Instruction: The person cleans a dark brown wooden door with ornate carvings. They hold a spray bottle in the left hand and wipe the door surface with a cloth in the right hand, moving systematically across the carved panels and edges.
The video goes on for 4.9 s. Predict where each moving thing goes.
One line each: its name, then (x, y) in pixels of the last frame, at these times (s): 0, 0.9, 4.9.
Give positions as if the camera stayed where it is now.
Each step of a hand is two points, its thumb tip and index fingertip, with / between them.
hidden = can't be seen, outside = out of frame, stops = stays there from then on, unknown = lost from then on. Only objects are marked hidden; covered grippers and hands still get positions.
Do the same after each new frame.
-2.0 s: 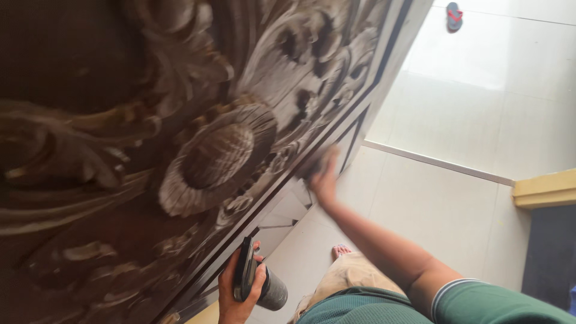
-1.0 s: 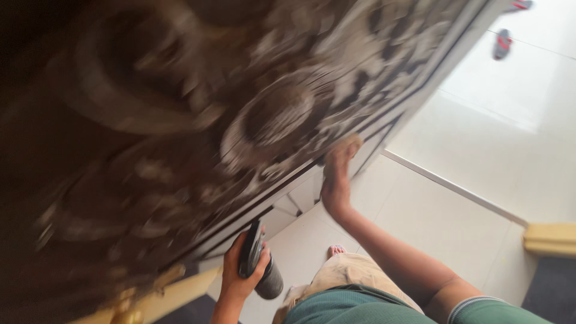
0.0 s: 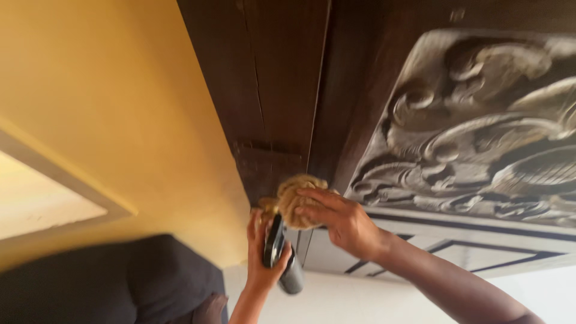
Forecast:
black spray bottle: (284, 259) (265, 237) (302, 279)
tan cleaning cloth: (300, 200) (292, 172) (487, 72)
left hand: (289, 242)/(272, 214) (274, 239)/(278, 206) (311, 260)/(304, 235)
right hand: (331, 217)/(305, 210) (298, 200)/(273, 189) (461, 60)/(438, 35)

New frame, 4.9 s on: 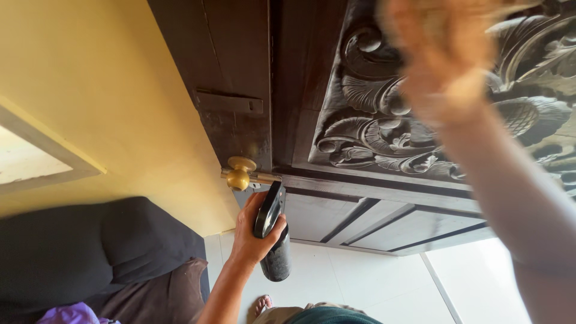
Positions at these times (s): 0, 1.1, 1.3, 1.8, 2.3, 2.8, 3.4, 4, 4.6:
black spray bottle: (274, 234) (259, 226) (262, 223) (275, 221) (278, 220) (310, 211) (343, 188) (376, 182) (404, 201)
tan cleaning cloth: (430, 22) (397, 182) (404, 185) (367, 95) (385, 98) (364, 192) (411, 159) (454, 142) (527, 135)
left hand: (282, 216)/(275, 195) (270, 212)/(264, 189) (273, 210)/(271, 185) (286, 207)/(283, 186) (288, 209)/(288, 186) (325, 201)/(328, 176) (361, 178)/(363, 139) (394, 174)/(402, 133) (424, 190)/(432, 152)
right hand: (409, 12)/outside (401, 196)/(375, 188) (420, 204)/(385, 191) (361, 115)/(366, 92) (398, 130)/(403, 105) (356, 198)/(345, 185) (406, 171)/(408, 154) (442, 154)/(457, 133) (501, 156)/(537, 134)

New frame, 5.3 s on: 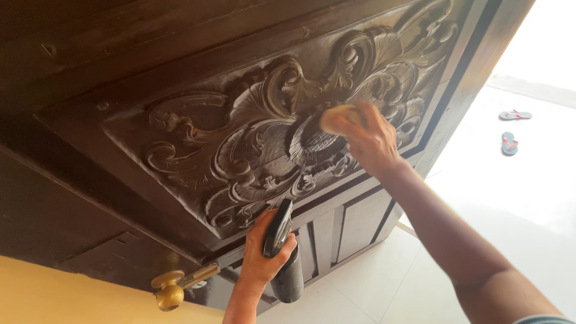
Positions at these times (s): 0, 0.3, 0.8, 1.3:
black spray bottle: (284, 253) (289, 249) (303, 259) (323, 256)
tan cleaning cloth: (339, 120) (308, 200) (336, 59) (337, 52)
left hand: (292, 237)/(289, 210) (295, 234)/(292, 209) (308, 242)/(304, 218) (330, 243)/(326, 217)
right hand: (348, 129)/(333, 120) (325, 197)/(301, 190) (350, 81)/(318, 65) (345, 68)/(329, 70)

